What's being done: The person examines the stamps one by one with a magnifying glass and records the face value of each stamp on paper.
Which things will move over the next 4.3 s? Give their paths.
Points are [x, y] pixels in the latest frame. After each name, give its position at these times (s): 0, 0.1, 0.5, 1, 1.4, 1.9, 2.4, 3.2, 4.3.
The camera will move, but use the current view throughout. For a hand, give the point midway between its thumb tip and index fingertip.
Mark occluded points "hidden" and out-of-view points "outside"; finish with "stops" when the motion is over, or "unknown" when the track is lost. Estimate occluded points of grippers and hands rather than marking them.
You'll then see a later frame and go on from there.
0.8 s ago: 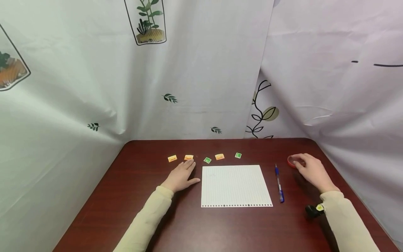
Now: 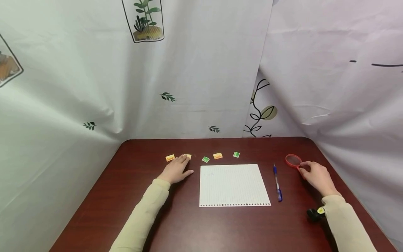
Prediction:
red magnifying glass: [294, 161] [294, 161] [294, 161] [294, 161] [292, 162] [288, 160] [274, 150] [233, 142] [196, 150]
right hand: [300, 169] [300, 170] [301, 172] [301, 174] [301, 175] [296, 172] [281, 161] [239, 153] [201, 160]

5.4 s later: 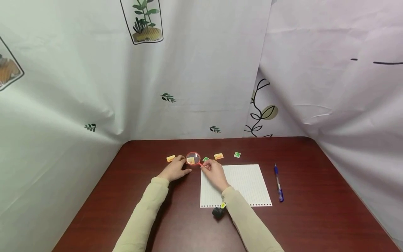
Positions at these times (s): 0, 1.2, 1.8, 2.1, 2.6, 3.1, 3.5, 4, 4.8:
red magnifying glass: [194, 159] [194, 158] [194, 152] [201, 147] [230, 141] [265, 141] [285, 149] [286, 155] [283, 158]
right hand: [199, 168] [199, 168] [201, 162] [208, 158] [237, 151] [272, 152] [293, 161] [295, 167] [291, 169]

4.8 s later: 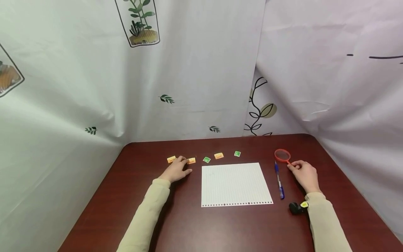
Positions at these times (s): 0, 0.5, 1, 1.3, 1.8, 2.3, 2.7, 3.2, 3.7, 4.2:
blue ballpoint pen: [279, 181] [279, 181] [279, 181] [279, 181] [279, 181] [279, 181] [276, 182] [265, 179] [259, 174] [257, 172]
left hand: [187, 167] [187, 167] [187, 164] [188, 164] [188, 167] [193, 173] [198, 176] [203, 177] [200, 178] [201, 181]
right hand: [291, 167] [289, 166] [290, 164] [288, 162] [282, 164] [277, 167] [275, 169] [275, 173] [273, 174] [272, 175]

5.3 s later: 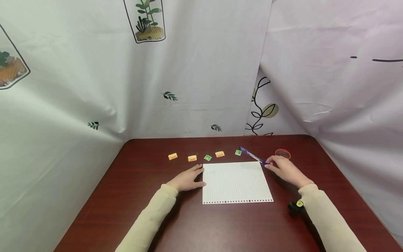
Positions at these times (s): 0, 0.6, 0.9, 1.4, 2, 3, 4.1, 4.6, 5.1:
blue ballpoint pen: [254, 156] [258, 148] [262, 148] [265, 152] [259, 154] [242, 153] [237, 159] [236, 160] [234, 160]
right hand: [266, 167] [262, 164] [260, 163] [255, 165] [247, 165] [228, 163] [224, 167] stops

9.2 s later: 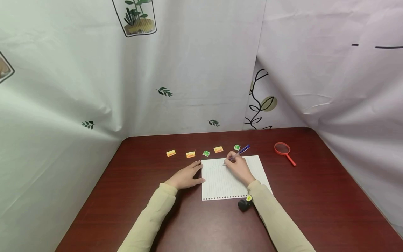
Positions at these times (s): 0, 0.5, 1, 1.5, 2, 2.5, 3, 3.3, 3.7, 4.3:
blue ballpoint pen: [237, 155] [237, 154] [237, 154] [237, 155] [237, 155] [238, 154] [238, 156] [243, 157] [251, 156] [263, 163]
right hand: [224, 162] [224, 162] [225, 162] [224, 162] [224, 162] [225, 161] [223, 160] [228, 160] [237, 158] [251, 160]

